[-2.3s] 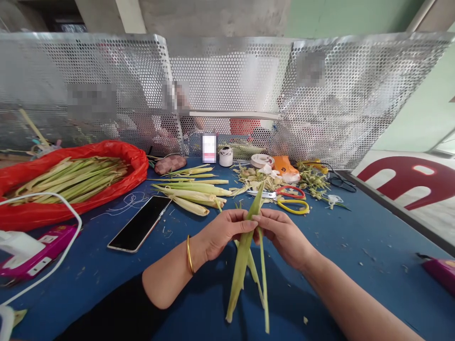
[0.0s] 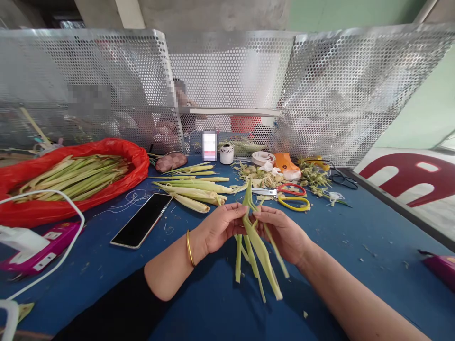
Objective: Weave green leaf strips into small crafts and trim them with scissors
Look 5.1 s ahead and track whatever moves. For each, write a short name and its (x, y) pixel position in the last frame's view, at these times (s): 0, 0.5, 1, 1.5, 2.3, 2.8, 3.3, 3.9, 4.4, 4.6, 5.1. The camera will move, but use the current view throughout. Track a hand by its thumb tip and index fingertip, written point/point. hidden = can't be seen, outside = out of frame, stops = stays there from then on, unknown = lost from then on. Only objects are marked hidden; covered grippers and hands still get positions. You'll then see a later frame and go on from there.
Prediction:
green leaf strip bunch: (257, 242) (247, 232) (246, 232) (248, 235) (255, 235) (300, 235) (290, 226) (246, 210) (239, 204) (239, 200) (236, 199)
torn green leaf piece: hidden hidden hidden hidden hidden (198, 213) (182, 194) (175, 198) stops
left hand: (251, 208)/(251, 213) (248, 203)/(240, 214) (248, 203)/(237, 215) (249, 209)/(236, 219) (240, 207)/(227, 216) (208, 183)/(203, 191) (187, 171)/(182, 164) (233, 208)/(228, 223) (214, 201)/(210, 207) (213, 188)/(210, 194) (229, 188)/(228, 196)
right hand: (253, 214)/(253, 216) (253, 210)/(257, 217) (257, 205)/(266, 215) (254, 211)/(266, 219) (258, 210)/(273, 218) (281, 189)/(292, 201) (273, 191)/(273, 202) (256, 211)/(263, 223) (263, 207)/(258, 209) (264, 204)/(260, 205) (254, 207)/(249, 209)

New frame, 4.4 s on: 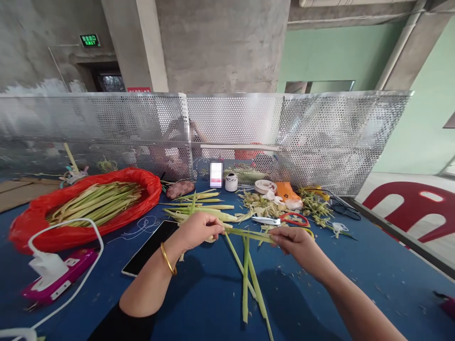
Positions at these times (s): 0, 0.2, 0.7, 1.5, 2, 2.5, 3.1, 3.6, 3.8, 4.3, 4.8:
green leaf strip bunch: (247, 234) (247, 229) (244, 228) (239, 235) (236, 239) (230, 236) (247, 230) (243, 232) stops
thin leaf sliver: hidden hidden hidden (253, 230) (253, 232) (313, 217) (341, 254) stops
left hand: (225, 230)/(221, 236) (223, 218)/(221, 223) (238, 218)/(237, 225) (235, 217)/(236, 224) (236, 217)/(236, 223) (229, 212)/(229, 215) (245, 223)/(245, 230) (244, 220)/(246, 226) (243, 222)/(244, 230) (237, 219)/(236, 230) (251, 230)/(247, 242)
right hand: (269, 237)/(265, 240) (270, 234)/(266, 236) (261, 237)/(256, 239) (266, 234)/(264, 239) (266, 239)/(263, 243) (314, 209)/(311, 208) (264, 238)/(257, 241) (252, 246)/(254, 265) (251, 249)/(253, 265) (255, 243)/(253, 255) (254, 243)/(255, 257)

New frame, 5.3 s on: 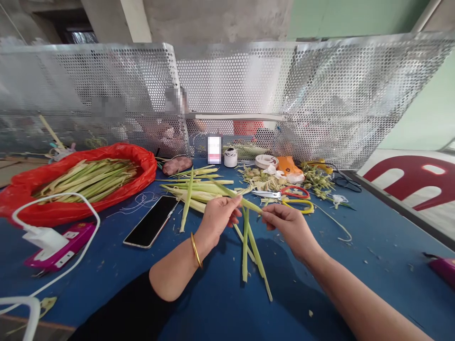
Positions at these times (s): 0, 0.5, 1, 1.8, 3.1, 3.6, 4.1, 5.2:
green leaf strip bunch: (243, 202) (223, 221) (221, 205) (228, 212) (239, 239) (248, 242) (249, 243) (232, 198)
short green leaf strip: (245, 244) (245, 244) (245, 244) (289, 223) hidden hidden hidden hidden
long green leaf strip: (257, 254) (257, 254) (257, 254) (292, 229) hidden hidden hidden hidden
narrow pale green leaf strip: (241, 237) (241, 237) (241, 237) (241, 237) (241, 237) (241, 237) (241, 237) (270, 193)
left hand: (243, 195)/(241, 212) (252, 217)/(253, 224) (239, 199)/(240, 205) (243, 195)/(243, 200) (269, 208)/(267, 201) (276, 211)/(273, 208) (279, 210)/(275, 209) (250, 193)/(251, 201)
right hand: (261, 211)/(261, 216) (257, 220)/(254, 223) (266, 232)/(250, 231) (278, 210)/(275, 209) (248, 230)/(254, 237) (284, 197)/(284, 205) (277, 201)/(278, 206) (290, 197)/(287, 203)

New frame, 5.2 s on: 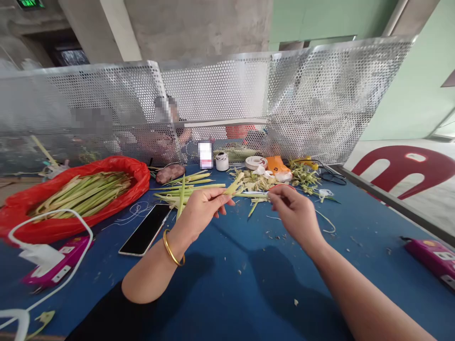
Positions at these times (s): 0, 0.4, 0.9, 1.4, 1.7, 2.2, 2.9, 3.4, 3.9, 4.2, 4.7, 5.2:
green leaf strip bunch: (217, 202) (219, 199) (239, 215) (242, 210) (238, 207) (233, 208) (236, 209) (239, 209) (238, 211) (235, 220) (227, 220) (214, 209)
narrow pale green leaf strip: (249, 194) (230, 227) hidden hidden hidden hidden hidden hidden hidden hidden hidden hidden
yellow-handled scissors: (279, 199) (279, 199) (279, 199) (279, 199) (279, 199) (279, 202) (294, 212) (290, 204) (289, 208) (281, 208) (287, 215) (287, 215)
left hand: (233, 196)/(235, 203) (237, 194)/(239, 201) (257, 208)/(260, 211) (253, 204)/(251, 218) (246, 206)/(244, 217) (244, 205)/(243, 210) (258, 185)/(258, 188) (266, 186)/(264, 188) (263, 183)/(261, 188) (252, 175)/(254, 185) (214, 169)/(219, 183) (194, 192)/(196, 196)
right hand: (271, 196)/(270, 201) (262, 201)/(261, 208) (257, 203)/(259, 202) (256, 203)/(257, 207) (284, 194)/(279, 189) (291, 200)/(280, 184) (279, 210)/(277, 206) (273, 202)/(281, 208) (278, 201)/(280, 202) (285, 208)/(286, 205) (223, 223)/(225, 231) (235, 218)/(233, 227)

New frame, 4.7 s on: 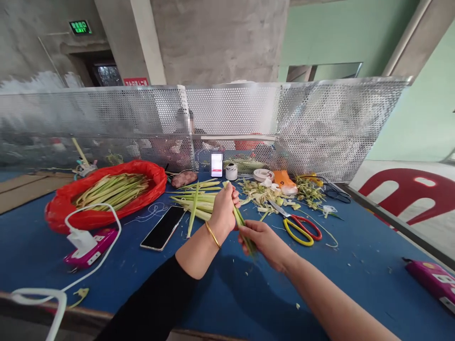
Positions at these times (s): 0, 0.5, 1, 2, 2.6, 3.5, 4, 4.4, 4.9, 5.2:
green leaf strip bunch: (240, 223) (227, 213) (226, 224) (233, 245) (233, 249) (227, 253) (219, 238) (195, 221) (199, 223) (200, 224)
left hand: (230, 178)/(234, 190) (210, 196)/(213, 200) (254, 225)/(256, 215) (257, 218)/(260, 234) (259, 224)/(256, 233) (235, 210)/(236, 212) (229, 199)/(234, 205) (197, 184)/(200, 188) (204, 185)/(206, 189) (204, 186)/(206, 190)
right hand: (237, 225)/(237, 232) (246, 222)/(243, 231) (254, 223)/(250, 230) (257, 215)/(259, 220) (255, 216)/(256, 220) (297, 208)/(297, 208) unknown

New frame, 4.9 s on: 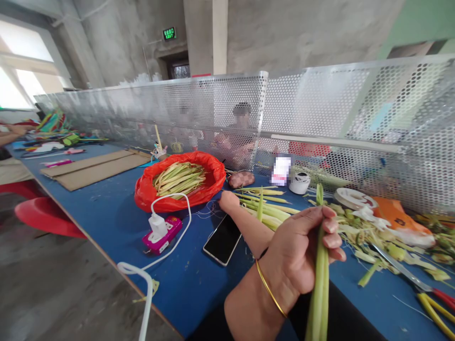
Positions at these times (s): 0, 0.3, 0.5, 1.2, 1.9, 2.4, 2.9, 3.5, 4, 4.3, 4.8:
green leaf strip bunch: (321, 270) (324, 272) (325, 277) (254, 229) (321, 248) (361, 312) (374, 333) (359, 319) (352, 304) (367, 325) (370, 322)
thin white string: (213, 207) (215, 207) (225, 200) (286, 196) (382, 241) (450, 290) (419, 285) (418, 278) (416, 278) (423, 293) (421, 296)
left hand: (330, 208)/(330, 214) (330, 209)/(328, 215) (328, 207)/(328, 213) (269, 198)/(270, 203) (354, 209)/(353, 213) (387, 265)/(394, 276) (396, 278)/(411, 293) (380, 266)/(393, 273) (388, 266)/(395, 272) (427, 293)/(417, 308) (422, 292)/(412, 303)
right hand: (215, 194)/(217, 190) (215, 190)/(217, 187) (231, 180)/(230, 177) (297, 185)/(294, 183) outside/(443, 252) outside/(428, 275) (429, 280)/(411, 272) (440, 276)/(420, 272) (426, 275)/(402, 266) (419, 284)/(401, 284) (422, 283)/(429, 304)

